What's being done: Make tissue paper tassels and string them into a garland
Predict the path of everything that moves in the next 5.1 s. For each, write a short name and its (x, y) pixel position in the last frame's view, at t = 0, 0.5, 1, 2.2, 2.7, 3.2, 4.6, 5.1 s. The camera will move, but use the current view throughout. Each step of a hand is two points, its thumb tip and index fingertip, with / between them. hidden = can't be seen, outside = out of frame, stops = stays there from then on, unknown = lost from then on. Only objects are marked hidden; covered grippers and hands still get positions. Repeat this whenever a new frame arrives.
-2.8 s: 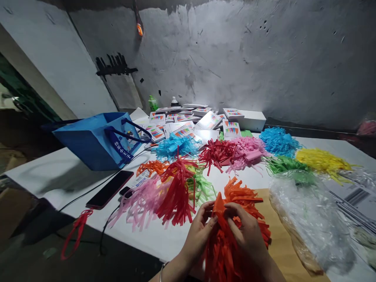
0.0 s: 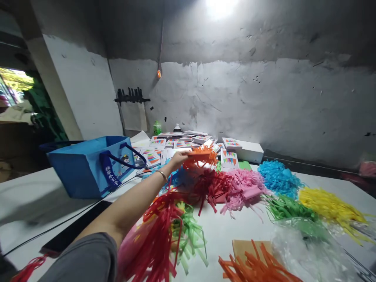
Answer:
stack of orange fringed tissue: (200, 157) (201, 175) stops
orange fringed tissue sheet: hidden hidden hidden (185, 221) (203, 169) hidden hidden hidden
left hand: (194, 146)/(194, 146) outside outside (193, 190)/(194, 194) (218, 176)/(215, 162) outside outside outside

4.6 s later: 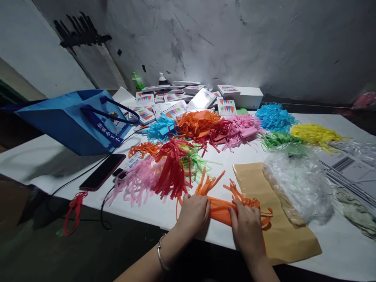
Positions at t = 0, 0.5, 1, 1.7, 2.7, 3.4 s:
orange fringed tissue sheet: (220, 210) (217, 215) (222, 232) (222, 239) stops
left hand: (208, 200)/(207, 209) (200, 197)/(204, 192) (212, 228)/(211, 236) (212, 241)/(213, 243) (212, 236)/(213, 243) (210, 233)/(211, 239)
right hand: (232, 206)/(232, 202) (218, 248)/(220, 231) (238, 246)/(232, 240) (238, 247)/(230, 245) (239, 245)/(234, 247) (241, 237)/(237, 242)

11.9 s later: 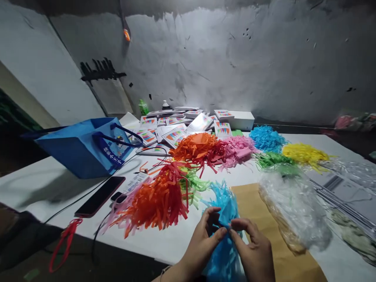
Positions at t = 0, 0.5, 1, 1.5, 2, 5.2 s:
stack of blue fringed tissue: (223, 231) (224, 236) (224, 237) (224, 239) (223, 240) (161, 161)
left hand: (226, 227)/(221, 211) (225, 221)/(223, 223) (224, 228)/(224, 233) (226, 228)/(223, 232) (227, 227)/(223, 232) (229, 221)/(235, 228)
right hand: (231, 228)/(232, 224) (240, 232)/(231, 229) (229, 231)/(233, 241) (231, 229)/(229, 235) (238, 237)/(233, 238) (252, 239)/(241, 227)

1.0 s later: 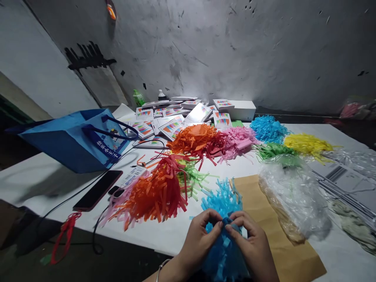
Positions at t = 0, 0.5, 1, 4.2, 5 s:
stack of blue fringed tissue: (223, 229) (223, 231) (222, 231) (158, 154) (158, 154)
blue fringed tissue sheet: hidden hidden hidden (231, 233) (258, 252)
left hand: (223, 222)/(222, 226) (225, 222)/(222, 226) (225, 222)/(221, 226) (227, 216)/(233, 223) (255, 215)/(244, 220)
right hand: (228, 225)/(231, 235) (230, 223)/(228, 229) (237, 231)/(231, 232) (251, 233)/(240, 221) (304, 267)/(286, 238)

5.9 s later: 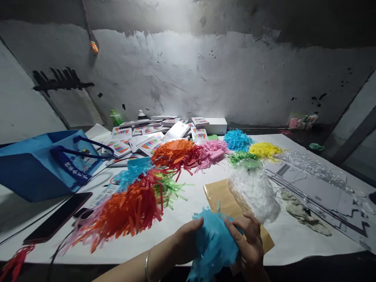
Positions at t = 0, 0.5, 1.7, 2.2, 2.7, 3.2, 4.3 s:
blue fringed tissue sheet: (214, 241) (244, 220) (200, 233) (196, 235) (198, 239) (200, 242) (195, 242)
left hand: (203, 220)/(224, 233) (202, 232)/(212, 222) (188, 251)/(193, 253) (186, 254)/(189, 263) (187, 254)/(191, 257) (191, 232)/(190, 238) (191, 243)/(194, 244)
right hand: (236, 238)/(226, 221) (276, 221)/(267, 209) (215, 253)/(208, 249) (204, 252)/(195, 252) (208, 249)/(201, 248) (206, 229)/(207, 231) (203, 244)/(196, 242)

